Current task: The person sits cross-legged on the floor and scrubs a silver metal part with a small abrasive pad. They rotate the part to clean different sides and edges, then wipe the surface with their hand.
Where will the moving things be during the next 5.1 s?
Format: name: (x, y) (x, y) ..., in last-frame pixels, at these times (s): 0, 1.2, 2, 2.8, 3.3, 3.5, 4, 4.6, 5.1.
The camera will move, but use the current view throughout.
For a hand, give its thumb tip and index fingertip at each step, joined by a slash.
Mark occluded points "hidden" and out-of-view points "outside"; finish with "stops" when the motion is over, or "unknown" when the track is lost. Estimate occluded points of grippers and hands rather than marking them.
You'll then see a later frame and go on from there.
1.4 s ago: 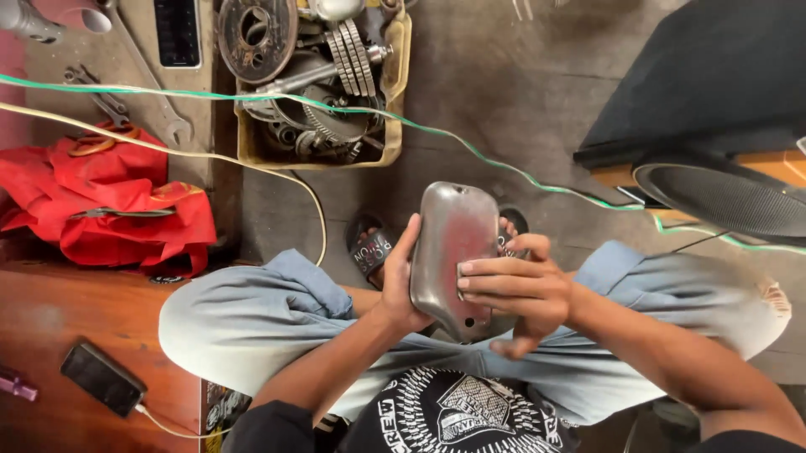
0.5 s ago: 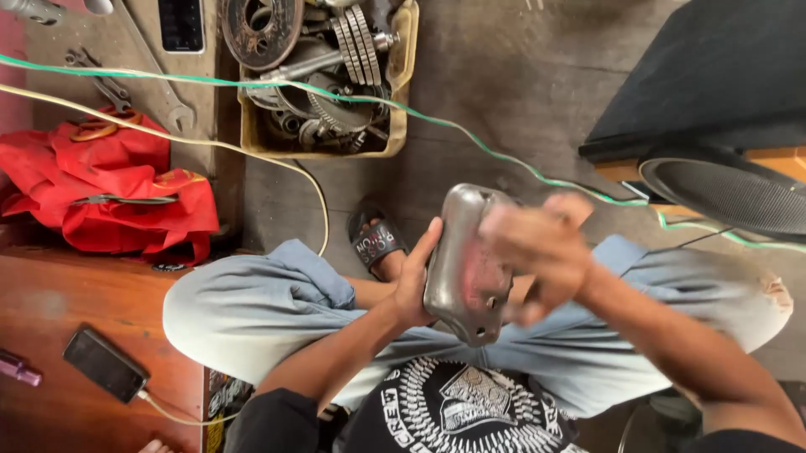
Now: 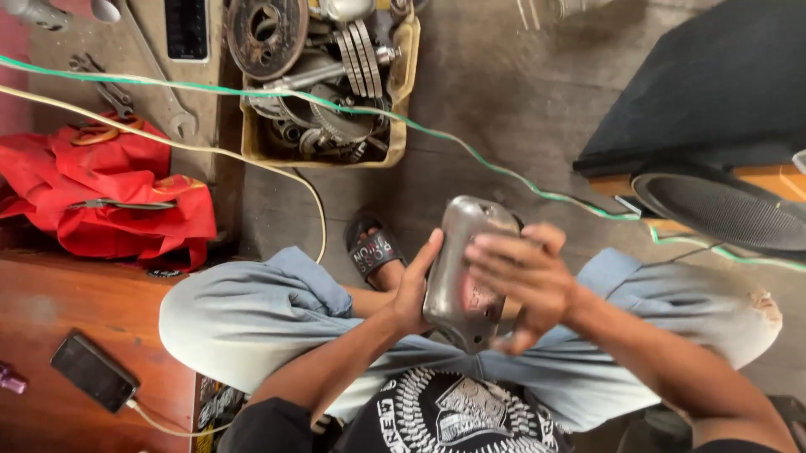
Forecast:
silver metal cover: (470, 272) (465, 269) (461, 265) (449, 262) (444, 259) (450, 258) (449, 254) (449, 249) (452, 248)
left hand: (433, 227)/(477, 244) (447, 266)/(482, 257) (441, 272)/(470, 249) (420, 239)/(458, 228) (408, 231)/(442, 224) (414, 230)/(445, 224) (418, 229)/(450, 221) (421, 226)/(454, 221) (428, 232)/(454, 225)
right hand: (507, 361)/(467, 273) (482, 301)/(482, 242) (479, 300)/(471, 246) (461, 275)/(463, 241) (453, 291)/(456, 249) (450, 291)/(456, 255) (457, 269)/(460, 238) (445, 277)/(451, 238) (443, 282)/(454, 234)

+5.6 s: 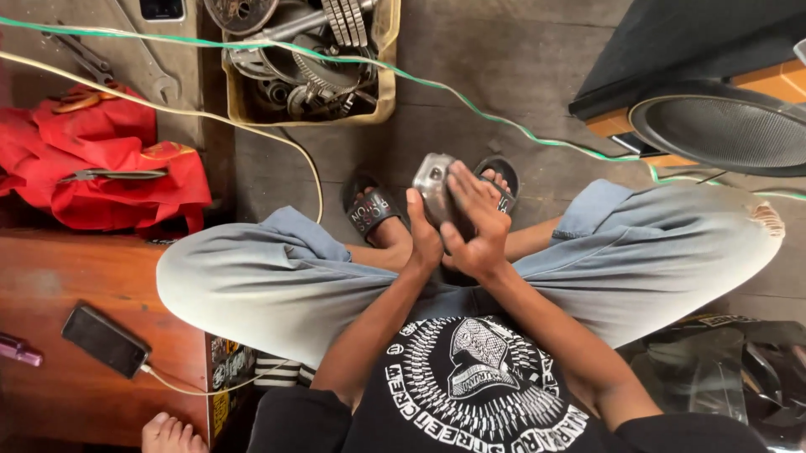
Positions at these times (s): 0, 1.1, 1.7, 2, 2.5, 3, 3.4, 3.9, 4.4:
silver metal cover: (442, 201) (435, 192) (434, 201) (431, 197) (431, 199) (428, 201) (426, 200) (422, 194) (418, 192)
left hand: (437, 182)/(463, 176) (387, 179)/(422, 163) (394, 182)/(428, 169) (398, 201)/(429, 177) (392, 199)/(423, 176) (421, 182)/(417, 171) (407, 187)/(406, 172) (368, 166)/(385, 166) (364, 160)/(383, 163)
right hand: (440, 223)/(446, 179) (434, 254)/(438, 206) (441, 223)/(446, 186) (437, 221)/(441, 183) (431, 249)/(432, 205) (452, 222)/(446, 190) (449, 229)/(446, 191) (449, 241)/(445, 201) (443, 245)/(443, 202)

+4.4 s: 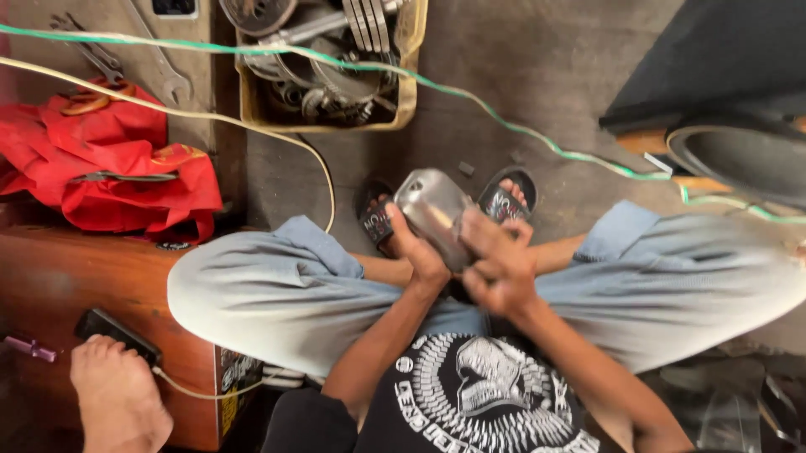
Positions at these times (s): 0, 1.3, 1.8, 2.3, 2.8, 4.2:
silver metal cover: (437, 218) (448, 224) (448, 223) (448, 226) (450, 230) (455, 230)
left hand: (385, 188)/(402, 184) (409, 199)/(435, 185) (407, 202)/(433, 184) (414, 201)/(438, 186) (424, 202)/(450, 186) (426, 196)/(461, 186)
right hand: (459, 273)/(461, 230) (458, 258)/(456, 228) (453, 268)/(452, 232) (457, 256)/(456, 224) (466, 243)/(464, 211) (460, 240)/(465, 204)

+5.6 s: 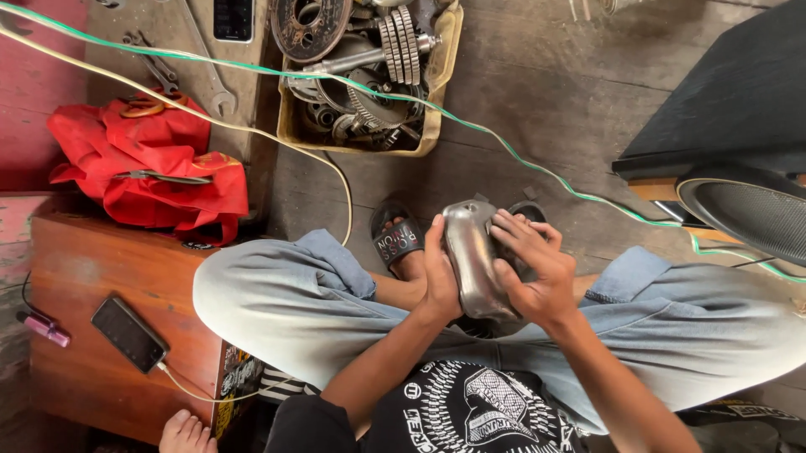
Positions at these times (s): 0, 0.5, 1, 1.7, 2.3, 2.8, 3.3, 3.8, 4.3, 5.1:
silver metal cover: (481, 264) (498, 282) (485, 264) (482, 268) (487, 265) (487, 269) (505, 284) (539, 296) (529, 304) (517, 303)
small abrasive pad: (495, 233) (548, 254) hidden hidden (493, 277) (512, 260) (537, 238) (564, 269) hidden hidden
left hand: (436, 203)/(480, 208) (479, 180)/(531, 219) (457, 188)/(507, 211) (455, 189)/(513, 214) (457, 187)/(515, 224) (458, 195)/(512, 217) (467, 188)/(531, 209) (518, 175)/(589, 208) (497, 191)/(564, 235) (487, 198)/(557, 258)
right hand: (490, 260)/(489, 229) (558, 331)/(550, 254) (513, 309)/(519, 270) (523, 348)/(504, 269) (519, 355)/(498, 283) (524, 340)/(506, 257) (559, 347)/(541, 256) (602, 423)/(570, 288) (571, 414)/(544, 331) (573, 400)/(530, 358)

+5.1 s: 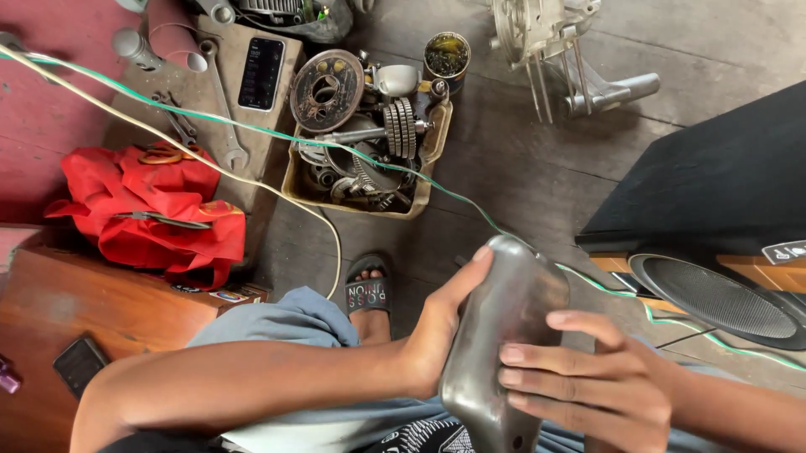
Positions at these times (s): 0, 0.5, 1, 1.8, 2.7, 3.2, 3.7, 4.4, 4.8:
silver metal cover: (504, 342) (483, 351) (484, 350) (498, 336) (485, 340) (482, 335) (480, 327) (479, 334) (479, 338)
left hand: (479, 252)/(536, 303) (453, 268)/(514, 300) (445, 265)/(501, 293) (466, 250)/(520, 278) (455, 260)/(524, 294) (448, 256)/(505, 294) (445, 245)/(497, 264) (443, 252)/(488, 273) (445, 258)/(500, 277)
right hand: (555, 429)/(515, 395) (538, 445)/(491, 383) outside/(501, 355) outside/(525, 354) (535, 434)/(496, 388) (548, 449)/(495, 393) (532, 450)/(505, 339) (527, 437)/(501, 354) outside/(499, 363)

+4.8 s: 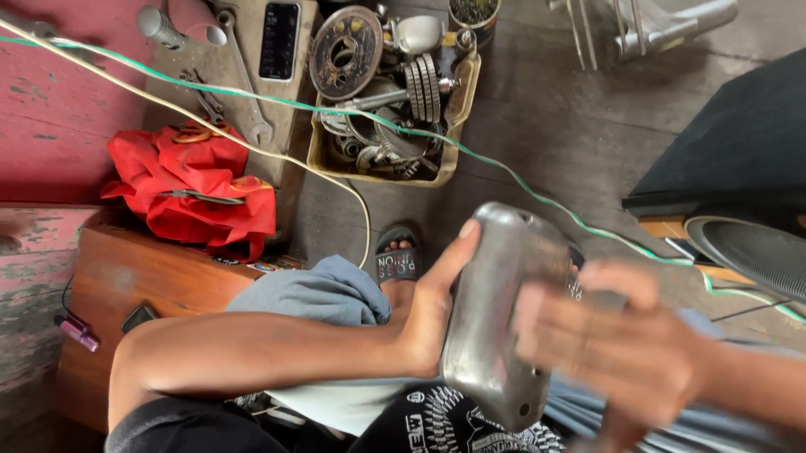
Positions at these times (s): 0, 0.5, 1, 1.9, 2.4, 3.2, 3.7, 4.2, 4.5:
silver metal cover: (505, 312) (506, 316) (506, 308) (508, 313) (514, 322) (513, 325) (513, 321) (513, 318) (516, 330)
left hand: (466, 229)/(530, 248) (464, 236)/(508, 261) (467, 225)/(536, 252) (473, 234)/(543, 282) (490, 247)/(549, 294) (487, 248)/(539, 289) (481, 241)/(540, 259) (482, 237)/(550, 264) (489, 255)/(544, 285)
right hand: (559, 438)/(524, 339) (556, 436)/(524, 326) (549, 432)/(524, 315) (549, 431)/(509, 377) (538, 401)/(503, 382) outside/(520, 338) (595, 448)/(531, 314) (581, 447)/(535, 314) (556, 394)/(518, 369)

